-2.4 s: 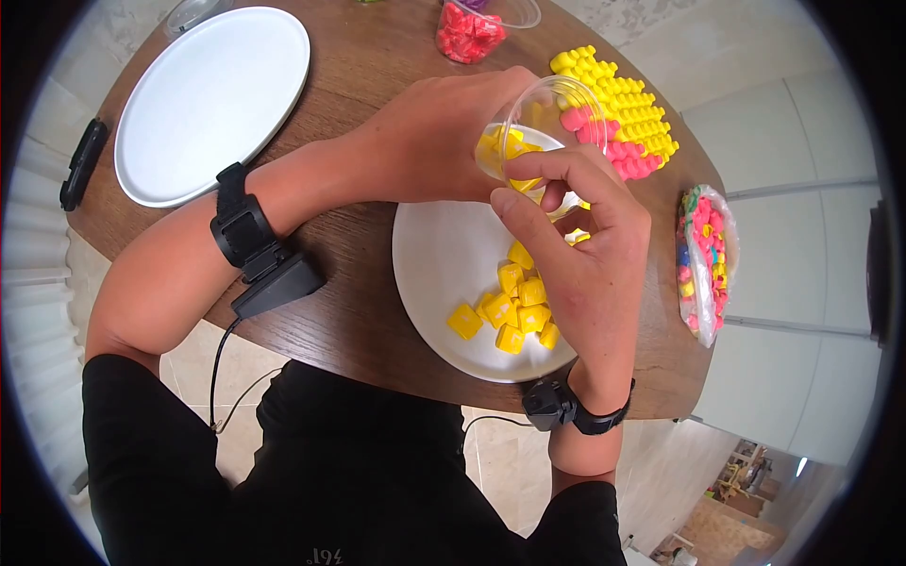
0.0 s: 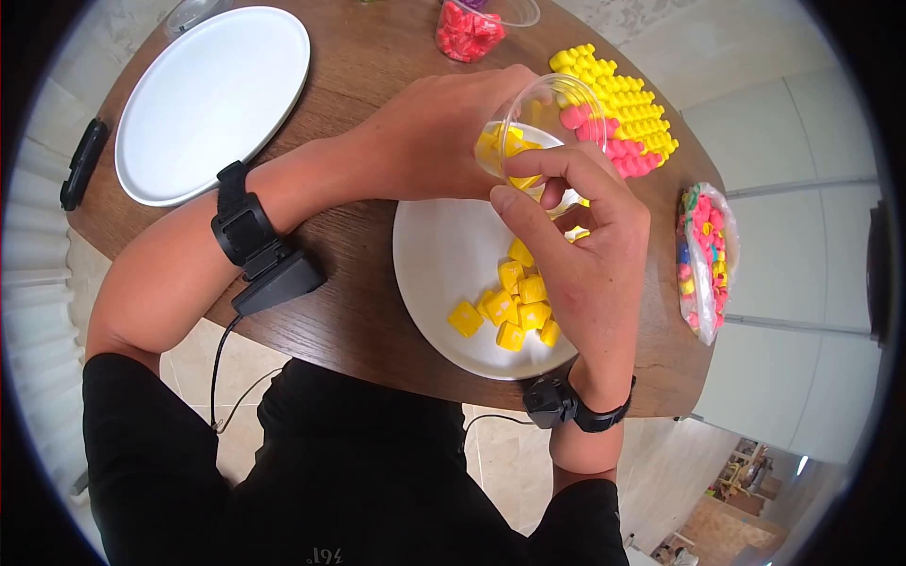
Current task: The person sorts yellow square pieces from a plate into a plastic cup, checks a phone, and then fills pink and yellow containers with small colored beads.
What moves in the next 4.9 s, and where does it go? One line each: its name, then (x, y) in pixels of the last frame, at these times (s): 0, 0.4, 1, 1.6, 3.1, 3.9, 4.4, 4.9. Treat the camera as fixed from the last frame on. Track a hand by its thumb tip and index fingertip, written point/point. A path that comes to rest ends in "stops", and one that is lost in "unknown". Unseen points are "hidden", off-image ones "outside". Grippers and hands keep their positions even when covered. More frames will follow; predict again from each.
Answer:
left hand: (504, 184)/(544, 96) (521, 183)/(533, 110) (503, 183)/(542, 103) (505, 178)/(545, 99) (505, 179)/(546, 96) (516, 193)/(536, 98) stops

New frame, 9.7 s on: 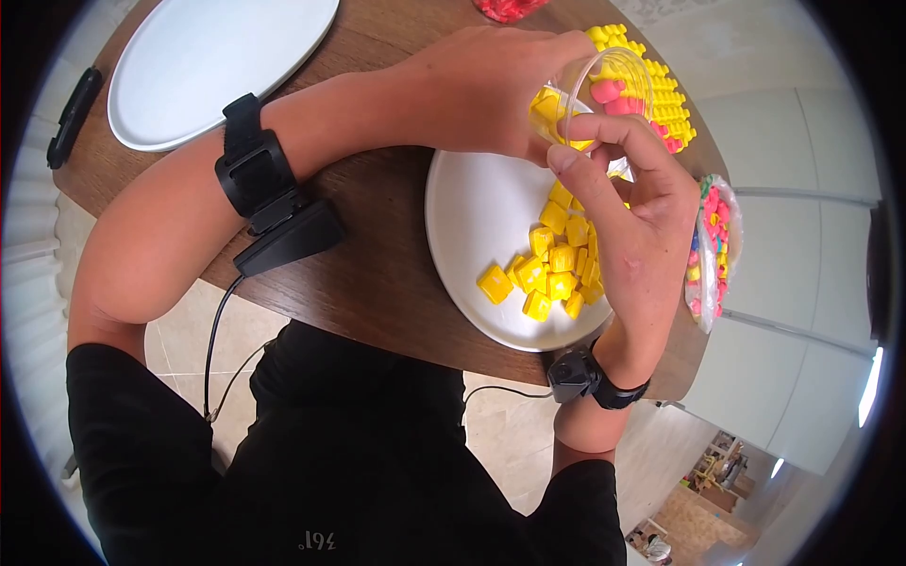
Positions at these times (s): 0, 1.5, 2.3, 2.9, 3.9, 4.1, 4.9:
clear plastic cup with yellow pieces: (590, 105) (586, 107) (582, 108) (481, 42) (560, 83) (567, 89) (582, 105)
left hand: (550, 156)/(584, 72) (560, 147)/(591, 79) (544, 160)/(595, 64) (460, 85)/(527, 13) (547, 129)/(583, 40) (549, 140)/(579, 43) (551, 140)/(601, 51)
right hand: (550, 157)/(564, 139) (558, 163)/(568, 145) (662, 147)/(657, 141) (604, 182)/(615, 182) (586, 171)/(589, 181) (597, 156)/(593, 174) (664, 142)/(677, 129)

